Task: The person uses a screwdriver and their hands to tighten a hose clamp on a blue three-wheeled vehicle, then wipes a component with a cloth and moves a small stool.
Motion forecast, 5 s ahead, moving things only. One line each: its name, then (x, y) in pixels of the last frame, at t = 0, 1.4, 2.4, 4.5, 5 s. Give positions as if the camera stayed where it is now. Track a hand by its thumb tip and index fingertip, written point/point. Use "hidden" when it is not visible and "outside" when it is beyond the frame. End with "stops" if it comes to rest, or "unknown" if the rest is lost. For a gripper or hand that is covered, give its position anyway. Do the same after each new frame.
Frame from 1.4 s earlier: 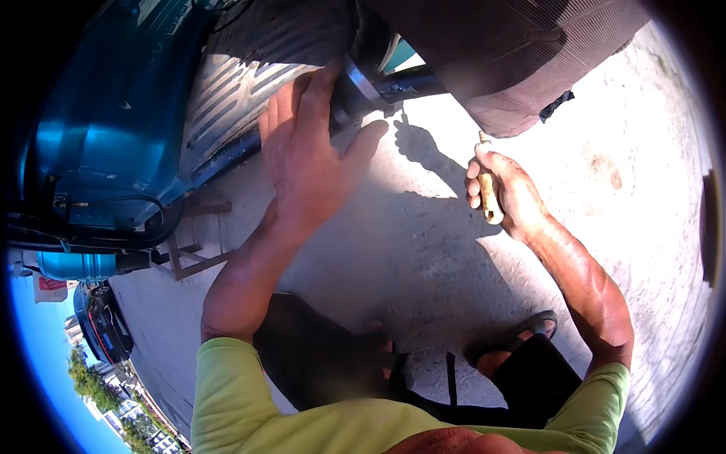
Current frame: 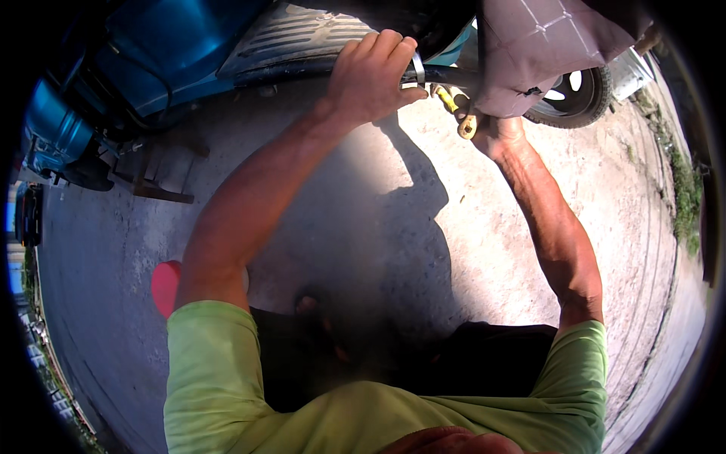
yellow and black screwdriver: (468, 120) (474, 130) (455, 150) hidden hidden
left hand: (416, 92)/(414, 46) (402, 83)/(407, 43) (391, 81)/(397, 36) (210, 117)/(200, 117) (226, 115)/(215, 116)
right hand: (467, 90)/(471, 83) (480, 90)/(459, 95) (453, 162)/(444, 140) unknown

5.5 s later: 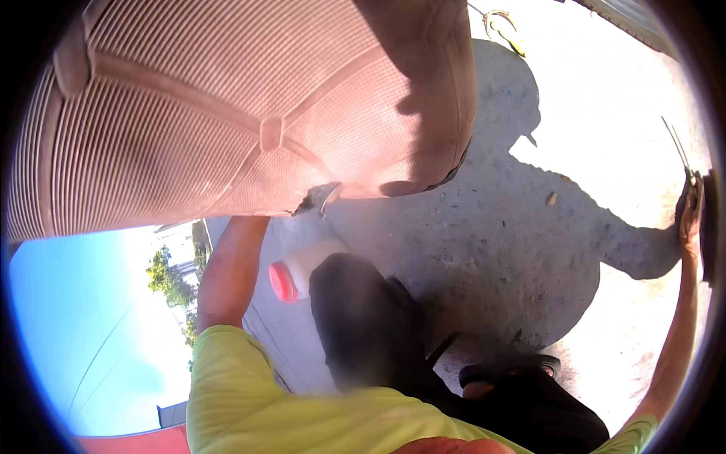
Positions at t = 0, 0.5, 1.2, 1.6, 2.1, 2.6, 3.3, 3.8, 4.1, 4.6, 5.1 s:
yellow and black screwdriver: (691, 177) (496, 213) (378, 207) (376, 211) (365, 211) (362, 210) (369, 211) (373, 204) (367, 203) stops
left hand: (268, 116)/(267, 113) (250, 157)/(255, 138) (370, 153)/(401, 151) (359, 144)/(396, 144) (346, 143)/(381, 143) (341, 143)/(377, 140) (344, 127)/(370, 140) (344, 128)/(363, 142) (338, 128)/(360, 142) (342, 127)/(361, 139) (343, 128)/(363, 136)
right hand: (693, 191)/(698, 178) (492, 250)/(512, 208) (366, 246)/(382, 213) (367, 253)/(386, 216) (359, 254)/(376, 215) (356, 247)/(373, 210) (360, 256)/(377, 217) (385, 236)/(374, 213) (373, 238)/(361, 216) (357, 246)/(379, 211) (355, 241)/(383, 207)

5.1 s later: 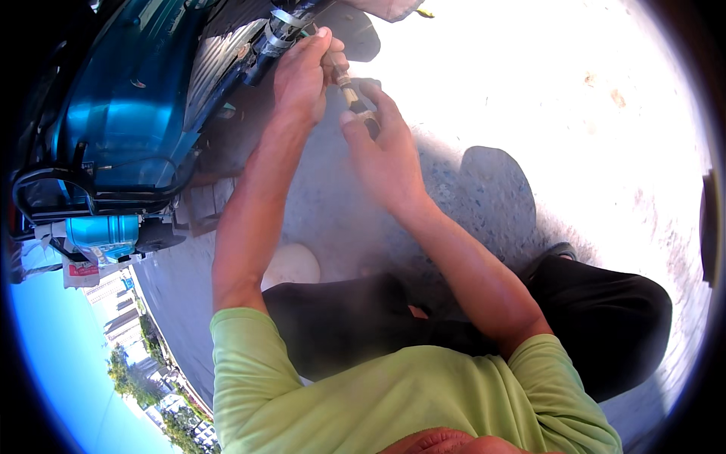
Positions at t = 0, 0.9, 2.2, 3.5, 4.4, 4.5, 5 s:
yellow and black screwdriver: (348, 92) (362, 86) (357, 89) (353, 93) (341, 97) (349, 91) (357, 93)
right hand: (350, 111)/(364, 94) (380, 97)/(359, 96) (386, 96)/(357, 100) (356, 116)/(367, 90) (346, 106)/(337, 102) (368, 95)/(339, 99) (365, 106)/(366, 87)

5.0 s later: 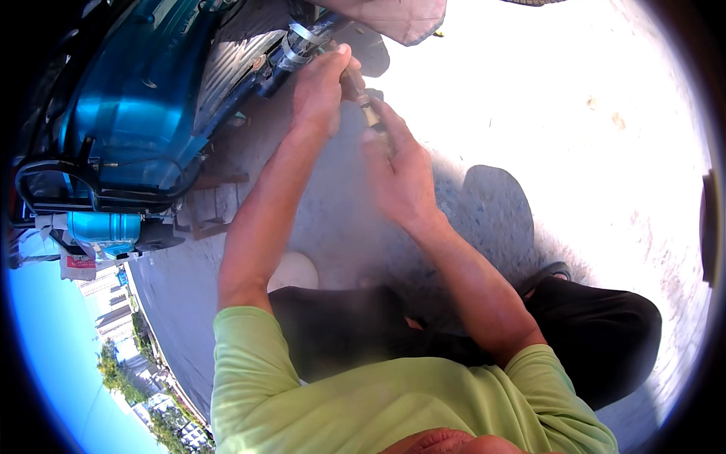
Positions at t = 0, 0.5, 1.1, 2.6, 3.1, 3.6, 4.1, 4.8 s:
right hand: (376, 126)/(377, 106) (373, 130)/(378, 107) (376, 126)/(376, 106) (398, 120)/(367, 114) (387, 125)/(370, 113) (379, 127)/(377, 113) (380, 124)/(374, 114) (385, 124)/(385, 108)

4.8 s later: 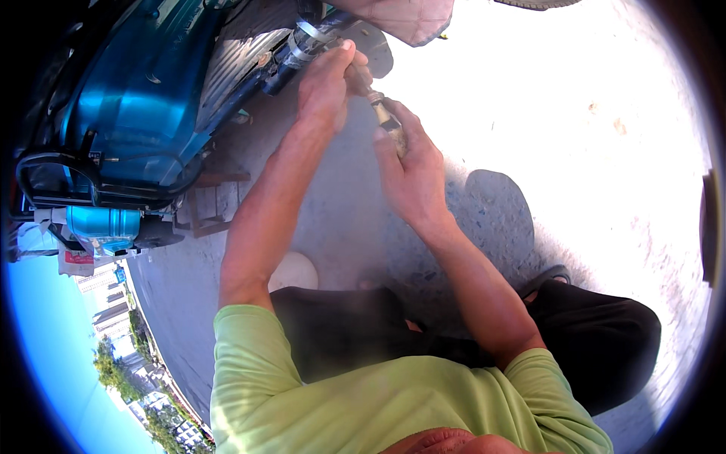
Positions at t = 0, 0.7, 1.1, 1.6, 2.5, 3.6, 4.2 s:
right hand: (391, 124)/(391, 108) (385, 126)/(368, 125) (386, 124)/(383, 113) (394, 115)/(369, 118) (385, 126)/(385, 113) (384, 130)/(393, 105) (379, 127)/(381, 104)

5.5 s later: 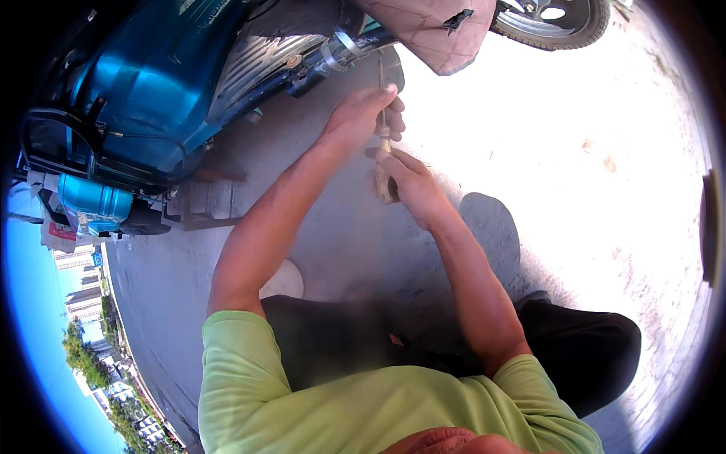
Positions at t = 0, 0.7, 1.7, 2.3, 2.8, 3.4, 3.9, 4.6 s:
yellow and black screwdriver: (385, 145) (281, 29) (266, 38) (291, 48) (374, 157) (390, 137) (387, 131) (384, 126)
left hand: (390, 89)/(398, 109) outside (189, 32)/(253, 16) (211, 8)/(274, 8) (382, 88)/(391, 103) (397, 72)/(405, 83) (393, 67)/(403, 79) (390, 64)/(401, 78)
right hand: (385, 154)/(372, 157) (384, 21)/(388, 35) (387, 27)/(382, 43) (386, 35)/(381, 47) (386, 167)/(374, 171) (385, 172)/(405, 146) (381, 167)/(404, 141) (388, 153)/(389, 142)

